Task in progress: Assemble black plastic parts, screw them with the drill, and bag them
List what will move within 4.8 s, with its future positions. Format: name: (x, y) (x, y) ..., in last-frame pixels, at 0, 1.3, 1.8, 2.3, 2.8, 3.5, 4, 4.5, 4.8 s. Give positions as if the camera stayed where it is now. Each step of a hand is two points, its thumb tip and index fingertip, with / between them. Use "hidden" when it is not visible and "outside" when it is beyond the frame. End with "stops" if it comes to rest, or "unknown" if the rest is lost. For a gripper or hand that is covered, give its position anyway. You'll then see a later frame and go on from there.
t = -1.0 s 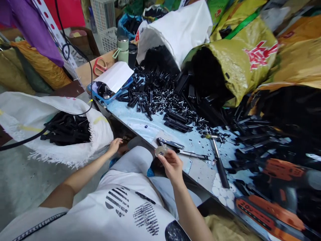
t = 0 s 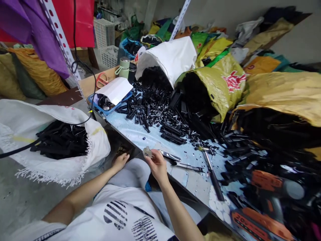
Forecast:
small clear tape roll: (147, 153) (153, 153) (157, 150) hidden hidden hidden hidden hidden hidden
black strip with metal insert: (189, 167) (189, 167) (189, 167) (189, 167) (189, 167) (196, 167) (219, 171) stops
left hand: (131, 155)/(132, 153) (155, 154)/(152, 156) (159, 153)/(158, 154) (152, 139)/(153, 136) (118, 105)/(112, 101) (154, 123)/(155, 124) (164, 143)/(163, 144) (166, 149)/(165, 150) (163, 150)/(167, 148)
right hand: (145, 157)/(146, 152) (161, 152)/(158, 151) (163, 150)/(163, 150) (160, 139)/(161, 147) (197, 151)/(192, 155) (185, 169)/(186, 169) (198, 148)/(196, 145) (196, 162)/(194, 161) (192, 164)/(188, 165)

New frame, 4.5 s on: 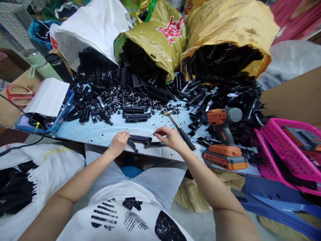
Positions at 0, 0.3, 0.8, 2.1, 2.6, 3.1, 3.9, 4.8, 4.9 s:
black plastic hinged body: (140, 139) (140, 138) (146, 141) (155, 166) (131, 128) stops
black strip with metal insert: (157, 144) (157, 144) (152, 141) (170, 154) hidden hidden hidden hidden hidden
black plastic hinged body: hidden hidden hidden hidden (160, 99) (145, 137) (149, 138) (139, 141) (138, 141)
short black plastic lever: hidden hidden hidden hidden (102, 102) (122, 110) (146, 131) hidden hidden
black strip with metal insert: hidden hidden hidden hidden hidden hidden hidden (197, 127) (190, 136)
left hand: (129, 136)/(130, 137) (127, 139)/(130, 134) (143, 146)/(146, 137) unknown
right hand: (156, 134)/(155, 134) (155, 137)/(153, 140) (152, 139)/(150, 140) (145, 136)/(142, 126) (159, 101)/(162, 95) (146, 141)/(144, 132) (148, 138)/(146, 125) (187, 131)/(189, 130) (180, 137)/(180, 135)

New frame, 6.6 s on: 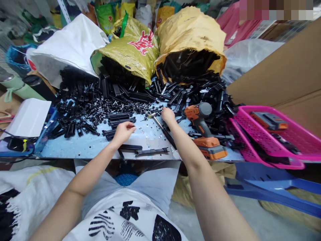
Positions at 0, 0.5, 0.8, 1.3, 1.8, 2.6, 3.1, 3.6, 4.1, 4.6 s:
black plastic hinged body: (131, 147) (131, 147) (130, 147) (133, 147) (141, 184) (121, 145) (116, 139) (112, 139) stops
short black plastic lever: (121, 155) (121, 155) (121, 155) (127, 165) (136, 179) hidden hidden hidden hidden hidden
black strip with metal insert: (152, 151) (152, 151) (152, 151) (141, 154) (148, 186) hidden hidden hidden hidden hidden
black plastic hinged body: hidden hidden hidden hidden hidden hidden hidden (112, 101) (141, 133) (141, 144)
short black plastic lever: hidden hidden hidden hidden hidden hidden hidden (88, 125) (99, 130) (125, 141)
left hand: (136, 127)/(134, 127) (117, 142)/(115, 143) (119, 143)/(116, 144) (125, 151)/(125, 143) (130, 170)/(133, 171) (127, 149)/(122, 135) (123, 140)/(123, 129) (91, 126)/(87, 131) (103, 133)/(100, 135) (126, 142)/(127, 135)
right hand: (163, 111)/(164, 111) (146, 130)/(147, 130) (142, 144)/(141, 146) (142, 155)/(139, 147) (154, 173)/(157, 171) (113, 126)/(117, 115) (114, 113)/(118, 107) (111, 104)/(115, 101) (143, 136)/(133, 137) (138, 137)/(136, 130)

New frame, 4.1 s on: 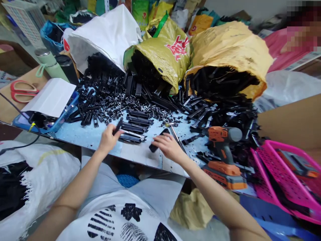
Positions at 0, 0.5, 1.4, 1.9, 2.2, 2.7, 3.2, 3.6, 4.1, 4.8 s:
black plastic hinged body: (159, 141) (156, 151) (152, 152) (145, 159) (137, 153) (135, 153) (133, 154) (144, 153) stops
short black plastic lever: (118, 127) (142, 145) (151, 147) hidden hidden hidden hidden (135, 158) stops
black strip with metal insert: hidden hidden hidden (191, 142) (189, 139) (160, 166) (160, 167) (163, 166) (169, 169) (169, 169)
left hand: (122, 131)/(118, 132) (145, 147)/(146, 139) (151, 150)/(154, 142) (143, 160)/(152, 158) (142, 156)/(144, 149) (151, 165)/(149, 153) (149, 166)/(147, 155) (165, 134)/(167, 130) (151, 137)/(150, 135) (134, 148)/(135, 146)
right hand: (161, 145)/(150, 143) (157, 145)/(154, 136) (153, 154)/(153, 139) (196, 142)/(191, 135) (185, 142)/(182, 138) (153, 166)/(157, 163) (155, 164)/(158, 162) (160, 164)/(160, 159) (184, 123)/(181, 120) (162, 153)/(160, 152)

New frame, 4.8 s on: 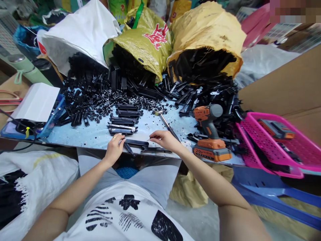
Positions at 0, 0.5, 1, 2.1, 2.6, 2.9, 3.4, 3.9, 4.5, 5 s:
black plastic hinged body: (136, 143) (137, 142) (136, 142) (134, 142) (134, 142) (136, 142) (138, 142) (140, 156) (150, 187) (122, 142)
black strip with metal insert: (156, 149) (156, 149) (156, 151) (150, 146) (150, 146) (150, 146) (151, 148) (158, 162) (182, 215) hidden
left hand: (125, 139)/(126, 137) (125, 141)/(128, 138) (146, 154)/(144, 141) (145, 153)/(143, 143) (136, 154)/(133, 155) (133, 154)/(131, 156) (135, 149)/(138, 142) (140, 149)/(134, 150) (143, 198)/(156, 167) (133, 143)/(128, 129)
right hand: (151, 139)/(150, 138) (147, 143)/(146, 144) (150, 152)/(148, 141) (149, 138)/(146, 130) (125, 149)/(120, 141) (124, 147)/(121, 140) (148, 151)/(154, 142) (157, 166)/(164, 156) (132, 159)/(131, 150) (167, 127)/(170, 126)

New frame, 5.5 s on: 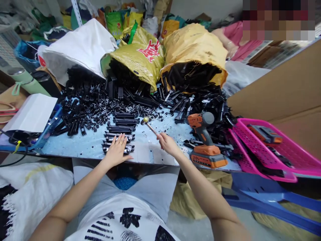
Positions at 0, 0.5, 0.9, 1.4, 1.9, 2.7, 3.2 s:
small hammer with black handle: (158, 136) (146, 140) (151, 133) (160, 127) (165, 140) (167, 143) (167, 143)
left hand: (132, 156)/(127, 137) (132, 144)/(123, 129) unknown
right hand: (157, 133)/(157, 139) (145, 135)/(148, 139) (149, 128)/(151, 134) (157, 126)/(159, 133) (166, 138)/(168, 140) (189, 127)/(192, 128) (186, 129)/(189, 127)

